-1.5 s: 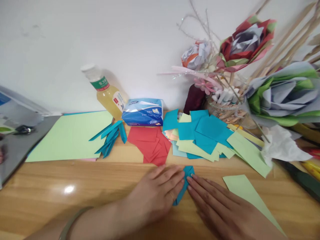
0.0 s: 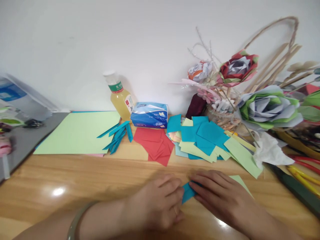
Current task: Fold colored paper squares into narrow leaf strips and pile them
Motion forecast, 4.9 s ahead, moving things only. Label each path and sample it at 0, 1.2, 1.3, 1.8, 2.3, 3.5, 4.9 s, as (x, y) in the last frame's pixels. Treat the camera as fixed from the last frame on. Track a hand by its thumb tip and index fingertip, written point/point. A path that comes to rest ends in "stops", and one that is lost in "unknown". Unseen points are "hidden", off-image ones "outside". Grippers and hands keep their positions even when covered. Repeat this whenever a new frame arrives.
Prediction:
light green paper piece: (241, 185) (241, 185) (241, 185) (241, 185) (241, 185) (241, 185) (245, 202)
left hand: (186, 211)/(181, 201) (177, 189)/(171, 185) (178, 188)/(176, 184) (179, 203)/(180, 195) (178, 190)/(178, 194) (184, 187)/(180, 190) (132, 136)/(129, 132)
right hand: (201, 194)/(190, 186) (192, 181)/(199, 187) (193, 180)/(199, 187) (199, 178)/(202, 185) (201, 179)/(196, 176) (206, 189)/(206, 194) (227, 175)/(221, 171)

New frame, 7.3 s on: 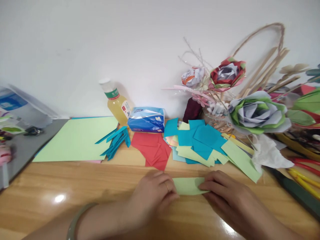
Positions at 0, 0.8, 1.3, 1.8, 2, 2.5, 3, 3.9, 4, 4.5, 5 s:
left hand: (177, 193)/(174, 196) (169, 186)/(169, 186) (167, 182)/(168, 185) (165, 183)/(168, 185) (166, 183)/(168, 187) (165, 183)/(168, 186) (168, 182)/(175, 179) (182, 195)/(191, 190) (183, 196)/(190, 190) (181, 198)/(191, 189) (181, 205)/(185, 190)
right hand: (207, 191)/(200, 194) (203, 185)/(208, 189) (205, 184)/(211, 189) (206, 185)/(212, 190) (205, 185)/(211, 188) (204, 182)/(205, 185) (204, 182)/(203, 182) (205, 179)/(205, 184) (205, 178)/(205, 184) (207, 209)/(191, 192) (199, 219)/(192, 192)

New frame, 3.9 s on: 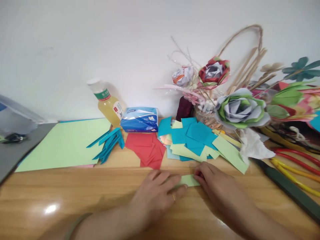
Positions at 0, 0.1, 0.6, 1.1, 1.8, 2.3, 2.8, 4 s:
light green paper piece: (184, 181) (186, 181) (184, 179) (182, 181) (183, 181) (193, 174) (180, 189) (180, 177)
left hand: (178, 192)/(186, 186) (178, 193)/(185, 186) (177, 195)/(186, 185) (177, 202)/(181, 187) (171, 211)/(169, 193) (168, 212)/(167, 193) (176, 204)/(178, 190) (167, 174)/(167, 179)
right hand: (199, 174)/(199, 179) (199, 174)/(199, 179) (201, 203)/(186, 188) (194, 214)/(187, 188) (182, 219)/(167, 201) (194, 217)/(202, 185) (204, 208)/(186, 198) (198, 171)/(198, 181)

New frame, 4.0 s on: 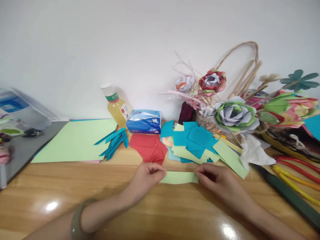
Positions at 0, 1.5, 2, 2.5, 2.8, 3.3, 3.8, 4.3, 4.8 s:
light green paper piece: (179, 177) (178, 190) (187, 181) stops
left hand: (167, 173)/(167, 178) (184, 195)/(184, 192) (173, 184)/(175, 179) (171, 193)/(172, 192) (172, 196)/(176, 192) (174, 198)/(178, 189) (173, 199)/(179, 190) (172, 198)/(178, 190) (171, 201)/(178, 190)
right hand: (197, 173)/(196, 182) (197, 201)/(179, 194) (192, 191)/(184, 188) (186, 193)/(187, 196) (186, 194)/(188, 202) (189, 190)/(189, 198) stops

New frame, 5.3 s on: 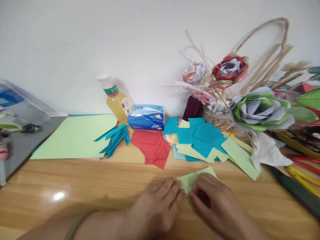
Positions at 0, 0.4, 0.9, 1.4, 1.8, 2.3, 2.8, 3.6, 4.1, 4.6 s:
light green paper piece: (195, 180) (199, 180) (200, 183) (192, 189) (202, 215) (202, 217) stops
left hand: (176, 202)/(184, 191) (177, 204)/(183, 191) (178, 199)/(182, 189) (180, 195)/(182, 187) (180, 201)/(186, 192) (180, 201)/(186, 191) (179, 202)/(185, 191) (179, 203)/(187, 190) (178, 201)/(188, 192) (177, 205)/(188, 193)
right hand: (196, 190)/(197, 200) (199, 200)/(192, 200) (217, 213)/(197, 206) (198, 219)/(182, 209) (198, 189)/(191, 182) (199, 189)/(192, 191) (202, 196)/(190, 191) (202, 196)/(192, 193) (202, 198)/(193, 194) (204, 194)/(192, 189)

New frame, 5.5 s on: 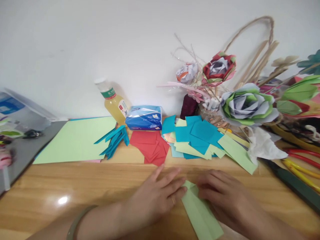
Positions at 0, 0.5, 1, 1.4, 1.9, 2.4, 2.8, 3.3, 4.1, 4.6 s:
light green paper piece: (202, 212) (191, 197) (193, 183) (192, 182) (192, 182) (192, 182) (195, 181) (195, 183) (197, 206) (197, 208)
left hand: (175, 201)/(187, 190) (178, 200)/(184, 196) (178, 206)/(181, 202) (178, 206)/(184, 202) (180, 204)/(184, 201) (180, 204)/(184, 202) (180, 204)/(184, 199) (181, 201)/(180, 196) (177, 196)/(185, 187) (178, 198)/(185, 187)
right hand: (208, 191)/(201, 200) (201, 201)/(200, 211) (198, 198)/(198, 206) (196, 194)/(197, 201) (196, 191)/(198, 199) (197, 191)/(197, 198) (202, 203)/(192, 204) (209, 207)/(196, 208) (200, 185)/(191, 179) (196, 183)/(191, 184)

